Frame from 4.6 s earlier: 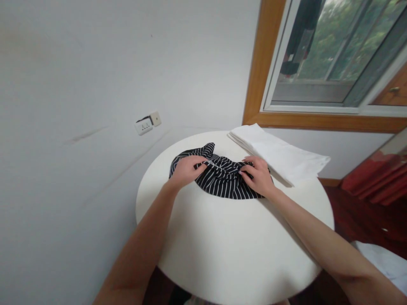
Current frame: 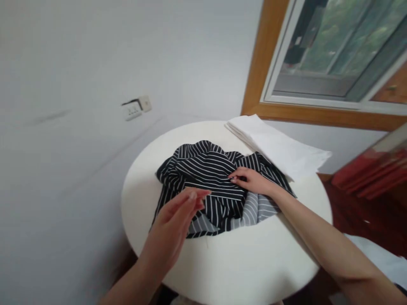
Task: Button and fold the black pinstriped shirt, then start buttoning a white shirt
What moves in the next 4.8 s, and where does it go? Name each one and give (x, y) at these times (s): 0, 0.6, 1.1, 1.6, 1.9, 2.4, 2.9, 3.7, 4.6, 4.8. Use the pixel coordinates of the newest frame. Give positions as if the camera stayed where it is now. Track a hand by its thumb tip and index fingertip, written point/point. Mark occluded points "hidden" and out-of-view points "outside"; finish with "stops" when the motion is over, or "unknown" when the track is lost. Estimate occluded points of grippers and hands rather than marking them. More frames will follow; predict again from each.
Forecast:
black pinstriped shirt: (215, 186) (214, 185) (217, 188) (217, 190) (216, 190) (213, 190) (217, 191) (216, 194) (220, 209) (222, 219)
left hand: (193, 196)/(200, 194) (205, 200)/(210, 197) (214, 187)/(213, 188) (212, 164)/(210, 157) (206, 186)/(207, 167) (198, 156)/(196, 163) unknown
right hand: (231, 181)/(226, 179) (231, 183)/(226, 181) (231, 182)/(226, 180) (232, 174)/(229, 163) (238, 170)/(237, 170) (236, 186)/(230, 175) (254, 150)/(243, 150) (236, 186)/(235, 190) (240, 190)/(238, 191) (228, 172)/(228, 171)

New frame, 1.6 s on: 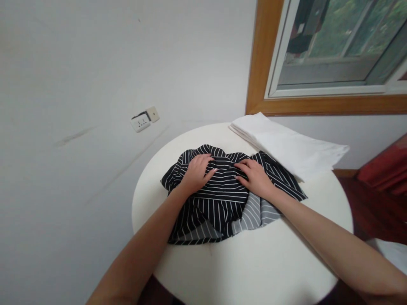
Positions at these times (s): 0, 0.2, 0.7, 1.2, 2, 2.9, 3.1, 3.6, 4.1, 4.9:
black pinstriped shirt: (223, 193) (223, 193) (218, 194) (223, 195) (222, 197) (226, 213) (229, 223) (223, 221) stops
left hand: (216, 168)/(215, 161) (212, 190)/(213, 170) (202, 161)/(201, 167) unknown
right hand: (237, 177)/(234, 165) (243, 172)/(243, 172) (241, 190)/(235, 178) (257, 151)/(247, 152) (240, 189)/(240, 193) (244, 193)/(244, 194) (232, 175)/(233, 174) (223, 165)/(222, 167) (225, 160)/(225, 164) (225, 162)/(226, 166)

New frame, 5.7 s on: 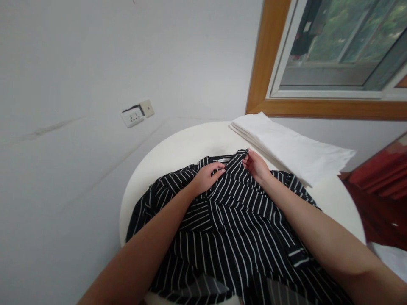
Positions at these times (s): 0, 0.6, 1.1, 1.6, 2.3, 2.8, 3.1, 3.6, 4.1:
black pinstriped shirt: (228, 229) (229, 229) (231, 225) (231, 226) (227, 229) (228, 230) (230, 227) (230, 230) (229, 219)
left hand: (223, 171)/(226, 168) (209, 159)/(209, 161) (221, 171)/(226, 168) (224, 172)/(225, 170) (205, 153)/(205, 155) (219, 158)/(223, 156) (224, 162)/(228, 158) (226, 165)/(228, 161) (216, 157)/(214, 162)
right hand: (247, 147)/(248, 153) (256, 146)/(256, 151) (262, 144)/(262, 148) (263, 145)/(264, 149) (218, 179)/(218, 171) (230, 147)/(234, 159) (235, 143)/(239, 155) (234, 145)/(236, 156) (248, 133)/(247, 146)

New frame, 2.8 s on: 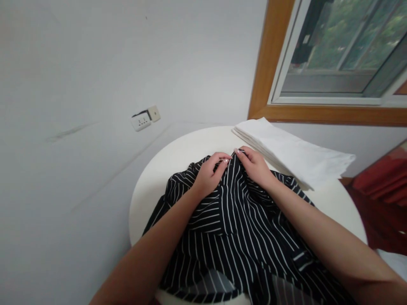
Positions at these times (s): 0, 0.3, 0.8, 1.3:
black pinstriped shirt: (234, 229) (236, 227) (235, 229) (235, 220)
left hand: (225, 161)/(228, 160) (229, 165)/(233, 161) (231, 168)/(233, 164) (222, 160)/(219, 165)
right hand: (236, 151)/(239, 162) (240, 147)/(243, 158) (239, 149)/(241, 160) (252, 138)/(251, 150)

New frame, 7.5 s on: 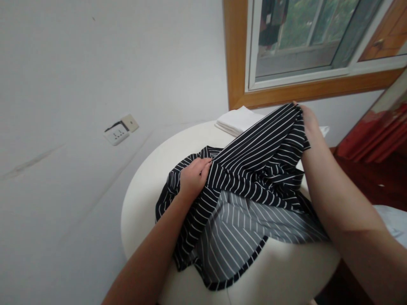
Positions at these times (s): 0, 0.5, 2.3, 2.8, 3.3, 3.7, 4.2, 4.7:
black pinstriped shirt: (238, 191) (237, 197) (216, 195) (186, 176) (170, 166) (162, 162) (151, 156) (153, 151)
left hand: (209, 164)/(212, 161) (166, 159)/(159, 152) unknown

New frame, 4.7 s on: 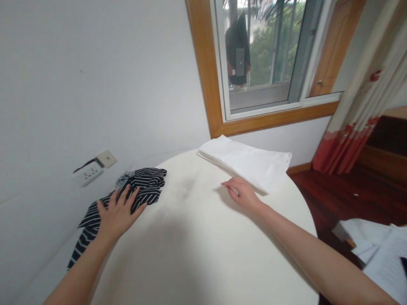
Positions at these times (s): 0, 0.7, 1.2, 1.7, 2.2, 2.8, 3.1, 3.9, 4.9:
black pinstriped shirt: (128, 193) (111, 211) (111, 211) (111, 211) (111, 211) (111, 211) (114, 205) hidden (127, 199)
white shirt: (249, 161) (242, 158) (200, 206) (213, 228) (211, 226) (201, 226) (197, 225) (188, 228) (198, 253)
left hand: (143, 203)/(137, 188) (190, 213)/(191, 199) (146, 206)/(151, 199) (163, 208)/(161, 197) (176, 215)/(173, 207) (169, 216)/(163, 214) (139, 200)/(126, 189) unknown
right hand: (229, 189)/(222, 186) (244, 156)/(240, 151) (248, 236)/(233, 226) (253, 240)/(249, 214) (252, 234)/(251, 210) (243, 208)/(239, 200) (244, 208)/(239, 200) (235, 207)/(233, 199) outside/(289, 288)

